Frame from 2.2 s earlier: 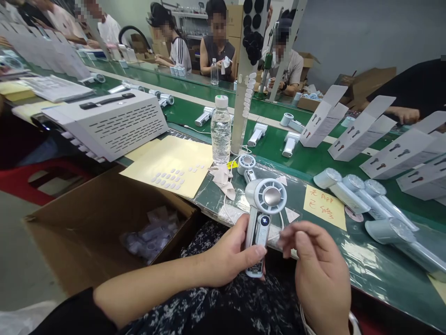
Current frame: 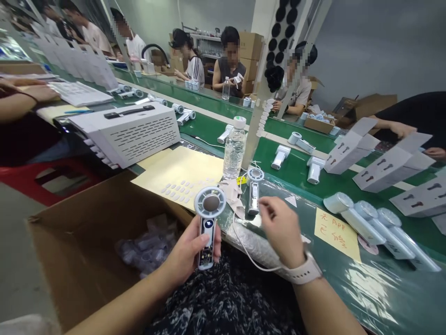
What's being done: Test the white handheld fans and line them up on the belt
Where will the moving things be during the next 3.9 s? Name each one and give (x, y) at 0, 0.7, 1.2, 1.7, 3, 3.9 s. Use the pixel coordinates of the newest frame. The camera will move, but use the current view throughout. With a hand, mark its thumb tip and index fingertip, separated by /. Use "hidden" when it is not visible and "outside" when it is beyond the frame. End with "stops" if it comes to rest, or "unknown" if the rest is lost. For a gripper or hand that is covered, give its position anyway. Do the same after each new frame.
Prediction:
white handheld fan: (208, 226) (209, 214) (216, 211) (236, 217) (235, 218) (242, 221)
left hand: (213, 232)/(216, 229) (211, 227)/(217, 220) (218, 221)/(222, 219) (242, 229)/(239, 225) (244, 239)/(237, 218) (242, 250)/(240, 223)
right hand: (268, 205)/(262, 203) (258, 191)/(253, 190) (291, 200)/(284, 202) (277, 189)/(282, 193) (253, 225)/(251, 240) (256, 231)/(254, 243)

